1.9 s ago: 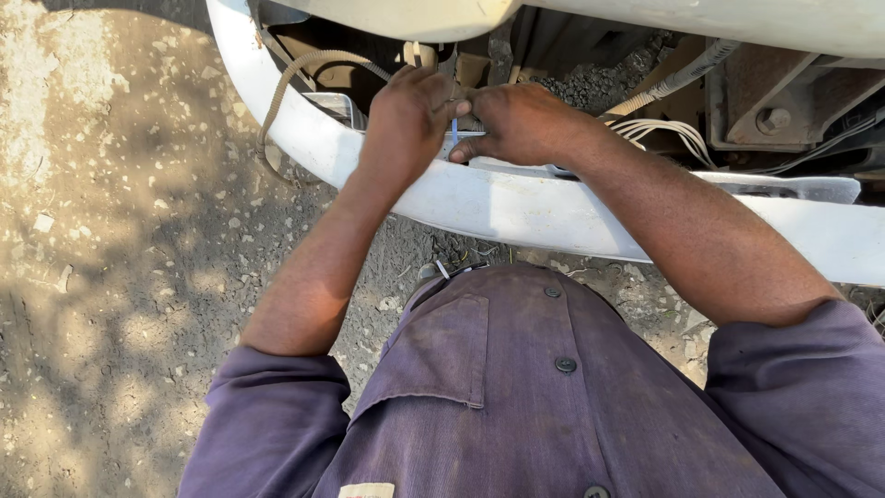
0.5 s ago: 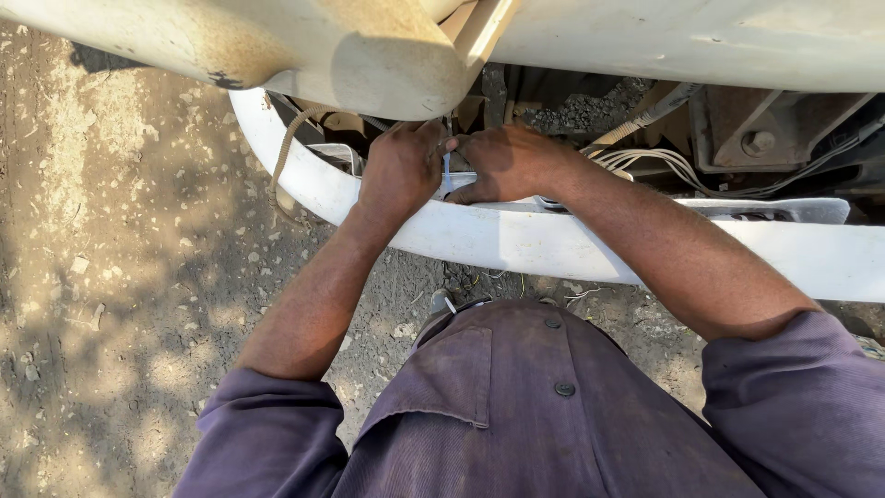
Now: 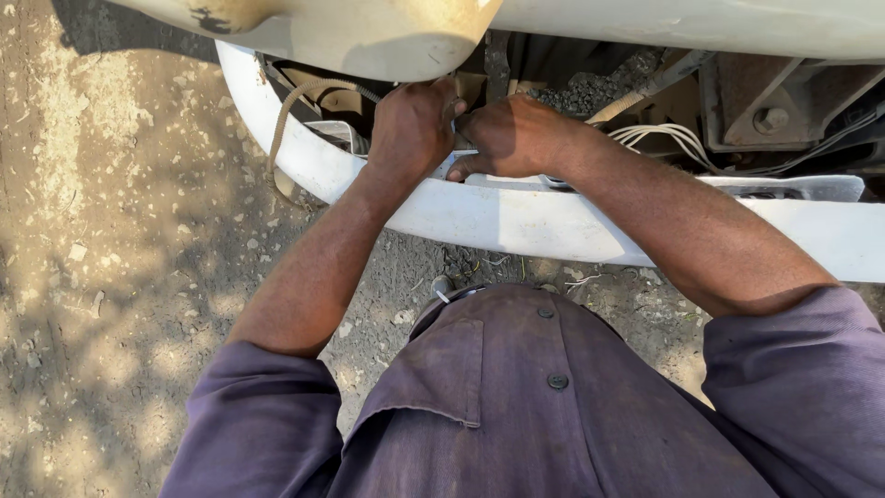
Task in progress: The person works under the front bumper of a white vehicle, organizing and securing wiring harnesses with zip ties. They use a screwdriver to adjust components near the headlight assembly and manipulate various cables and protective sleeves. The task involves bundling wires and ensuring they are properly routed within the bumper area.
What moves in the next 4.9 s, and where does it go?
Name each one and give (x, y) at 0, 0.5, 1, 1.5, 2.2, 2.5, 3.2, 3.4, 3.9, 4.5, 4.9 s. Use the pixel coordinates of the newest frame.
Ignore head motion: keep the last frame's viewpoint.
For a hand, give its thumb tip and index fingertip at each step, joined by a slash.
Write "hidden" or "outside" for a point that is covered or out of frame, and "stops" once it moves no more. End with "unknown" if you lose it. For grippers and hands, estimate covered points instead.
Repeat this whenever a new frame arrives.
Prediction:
white zip tie: hidden hidden hidden hidden (522, 289) (522, 278) (508, 115) (513, 100) (530, 109) (557, 101) (519, 119)
bundle of white wires: (650, 133) (572, 138) (583, 146) (589, 146) (591, 149) (594, 155) (622, 141) (626, 165) (632, 166) (641, 163) (645, 167)
left hand: (460, 106)/(451, 104) (424, 159)/(418, 153) (524, 336)/(527, 317) (543, 333)/(549, 323) (494, 285)/(488, 273) (521, 270)/(519, 259) (600, 197)/(591, 198) (605, 191)/(595, 188) (612, 191)/(600, 189) (629, 191)/(647, 173) (621, 193)/(630, 175)
right hand: (457, 185)/(482, 148) (570, 174)/(558, 119) (601, 178)/(574, 133) (599, 179)/(583, 169) (600, 173)/(588, 177) (599, 177)/(569, 157) (609, 175)/(564, 180) (577, 153)/(554, 174) (576, 176)/(549, 191) (578, 185)/(562, 201) (577, 180)/(560, 198)

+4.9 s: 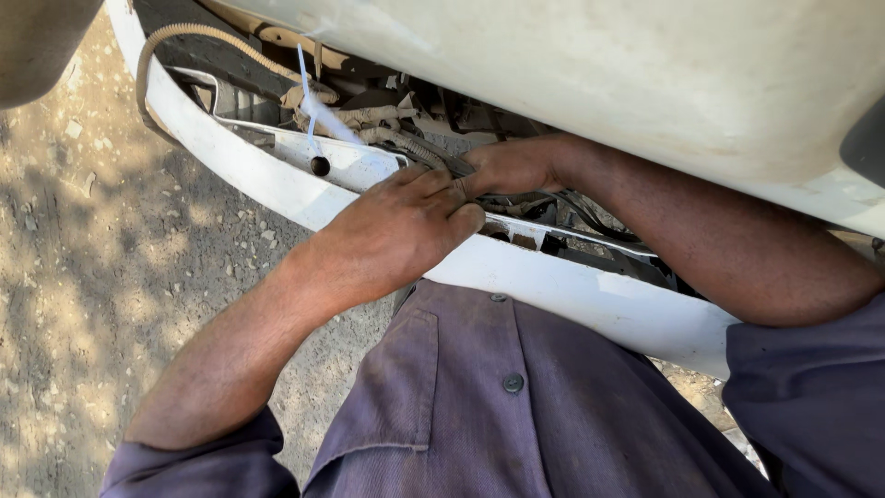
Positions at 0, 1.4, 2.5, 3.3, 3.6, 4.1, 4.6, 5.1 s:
white zip tie: (339, 127) (474, 224) (253, 247) (456, 305) (456, 275) (253, 304) (379, 106) (842, 278)
bundle of white wires: (505, 202) (481, 187) (461, 172) (526, 178) (526, 183) (484, 166) (519, 178) (558, 191)
left hand: (454, 230)/(465, 213) (468, 269)/(492, 227) (286, 238)/(302, 233) (469, 282)/(494, 267) (470, 284)/(480, 286) (338, 303)/(347, 289) (458, 190)/(473, 161) (479, 218)/(540, 154)
right hand: (450, 196)/(453, 205) (447, 188)/(470, 174) (461, 210)/(450, 207) (479, 189)/(483, 179) (481, 189)/(487, 177) (464, 205)/(479, 156) (537, 221)/(551, 222) (721, 274)/(728, 263)

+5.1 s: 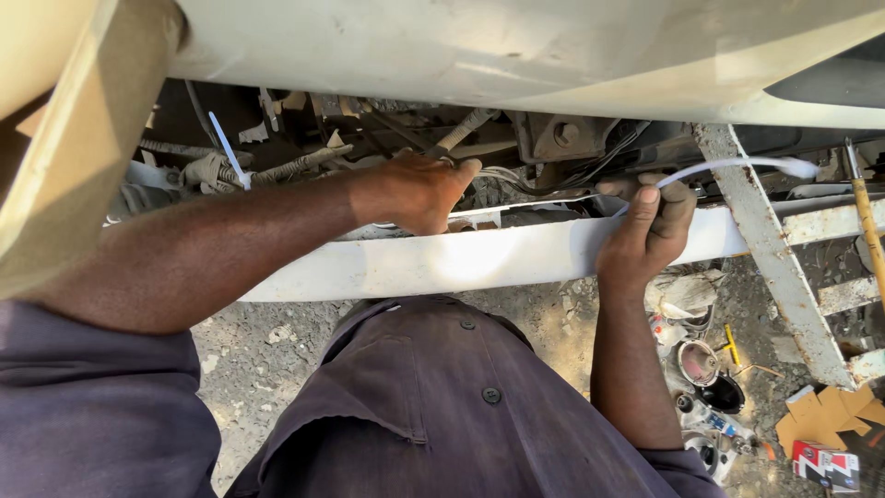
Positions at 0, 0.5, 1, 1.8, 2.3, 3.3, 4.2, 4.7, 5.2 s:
white zip tie: (719, 163) (717, 176) (626, 207) (536, 244) (486, 286) hidden (469, 218) (475, 205) (475, 176)
bundle of white wires: (501, 176) (499, 175) (498, 186) (439, 190) (484, 186) (449, 187) (489, 182) stops
left hand: (443, 224)/(472, 151) (454, 220)/(461, 173) (466, 234)/(464, 168) (510, 165)/(471, 125) (503, 158)/(480, 178) (430, 154)/(446, 144) (448, 196)/(436, 194) (486, 263)/(455, 214) (479, 211)/(456, 213)
right hand: (649, 190)/(647, 182) (648, 188)/(651, 184) (571, 212)/(571, 205) (484, 241)/(478, 231) (466, 244)/(466, 224) (512, 161)/(499, 137) (443, 159)/(422, 151) (424, 153)/(436, 169) (440, 162)/(449, 178)

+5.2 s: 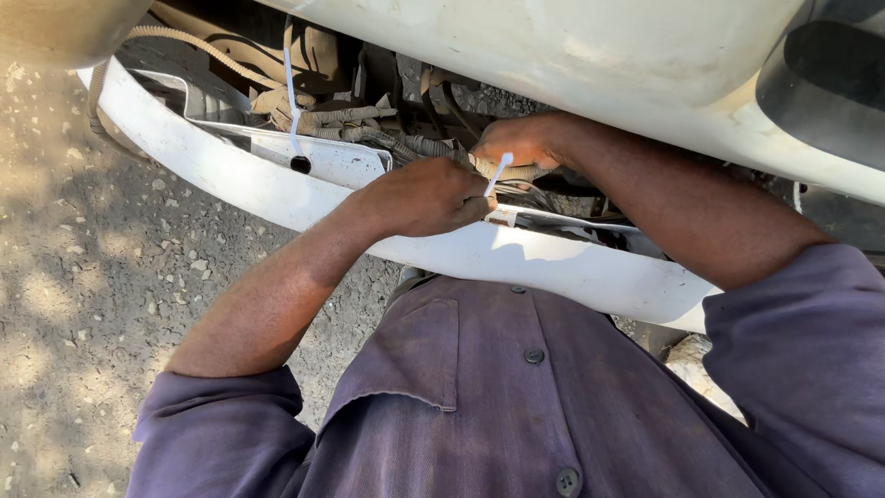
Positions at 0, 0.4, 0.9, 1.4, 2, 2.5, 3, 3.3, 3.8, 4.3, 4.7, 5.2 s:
white zip tie: (496, 176) (488, 191) (497, 199) (489, 223) (482, 187) (477, 161) (469, 178) (464, 193) (469, 196) (470, 199) (469, 197) (480, 199)
bundle of white wires: (509, 180) (515, 187) (512, 189) (506, 188) (481, 186) (408, 153) stops
left hand: (487, 207)/(469, 205) (483, 215)/(482, 201) (486, 215)/(481, 205) (481, 229)/(487, 213) (485, 231)/(491, 218) (483, 205)/(478, 184) (477, 192)/(468, 181) (472, 184)/(464, 173) (476, 186)/(468, 173) (478, 185)/(468, 174) (477, 179)/(468, 175) (469, 189)/(476, 184)
right hand: (480, 161)/(485, 179) (472, 169)/(478, 187) (471, 173)/(479, 181) (457, 154)/(464, 175) (447, 157)/(447, 170) (478, 162)/(480, 136) (468, 166)/(480, 164) (470, 189)/(464, 178) (474, 185)/(459, 168) (474, 185)/(459, 169) (473, 185)/(459, 166) (488, 248)/(494, 167)

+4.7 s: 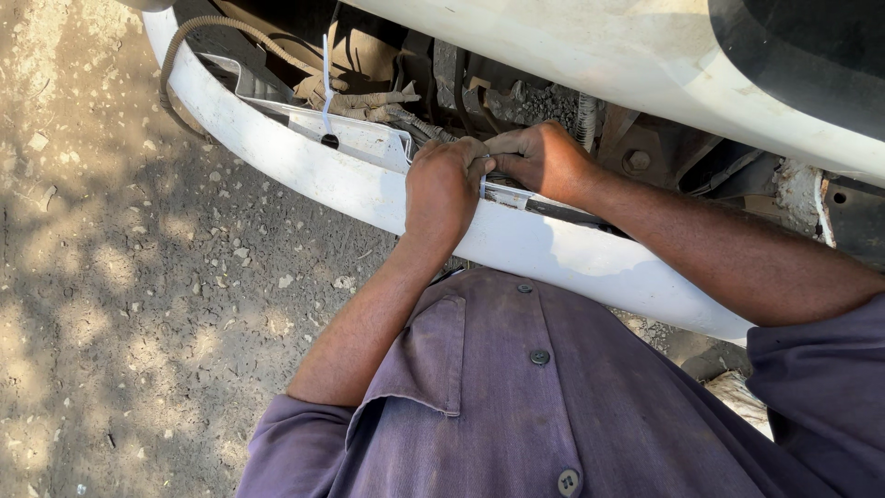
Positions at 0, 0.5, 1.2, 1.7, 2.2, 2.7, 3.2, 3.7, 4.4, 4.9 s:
white zip tie: (484, 180) (490, 180) (497, 174) (488, 180) (504, 156) (479, 150) stops
beige corrugated cable with bulb socket: (185, 29) (185, 29) (185, 29) (185, 29) (185, 29) (185, 29) (185, 29) (185, 29) (234, 74) (254, 75)
left hand: (491, 160)/(483, 156) (482, 168)/(488, 163) (511, 143)/(500, 147) (526, 138)/(512, 127) (518, 163)/(501, 155) (487, 121)/(468, 111) (438, 109)/(417, 115) (444, 97)/(415, 87) (258, 135)/(234, 124) (277, 171)/(273, 169)
right hand: (489, 168)/(477, 150) (497, 228)/(512, 156) (484, 225)/(525, 195) (479, 221)/(510, 190) (495, 177)/(530, 183) (491, 163)/(512, 161) (474, 155)/(503, 174) (479, 147)/(505, 160) (282, 87)/(275, 42) (305, 73)/(319, 74)

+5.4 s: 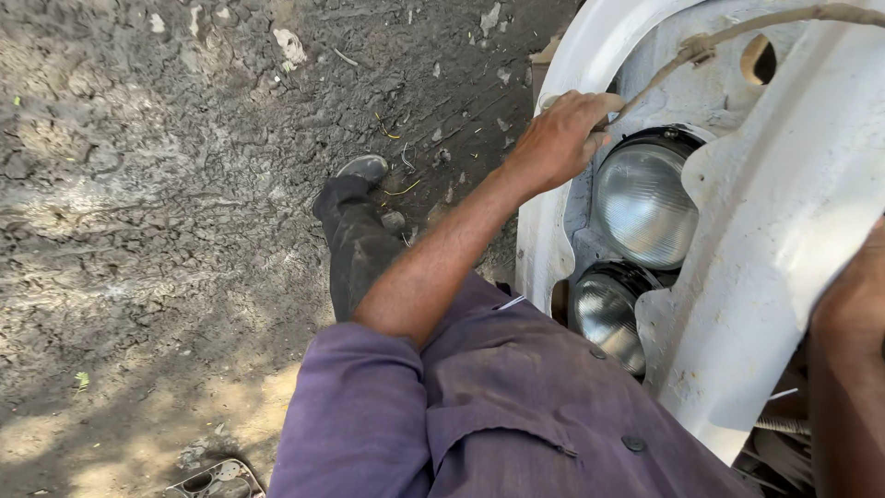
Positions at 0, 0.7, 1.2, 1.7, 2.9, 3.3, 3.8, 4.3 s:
beige corrugated cable with bulb socket: (754, 24) (723, 43) outside outside (777, 54) (768, 49) (741, 67) (660, 94)
left hand: (608, 139)/(617, 105) (673, 112)/(705, 79) outside outside (705, 72)/(709, 60) (734, 89)/(720, 32) (751, 97)/(719, 34) (641, 120)/(641, 86)
right hand: (861, 230)/(828, 228) (842, 225)/(835, 217) (877, 251)/outside outside (847, 40)/(838, 23) (838, 43)/(834, 22) (826, 56)/(825, 30) (840, 85)/(835, 54)

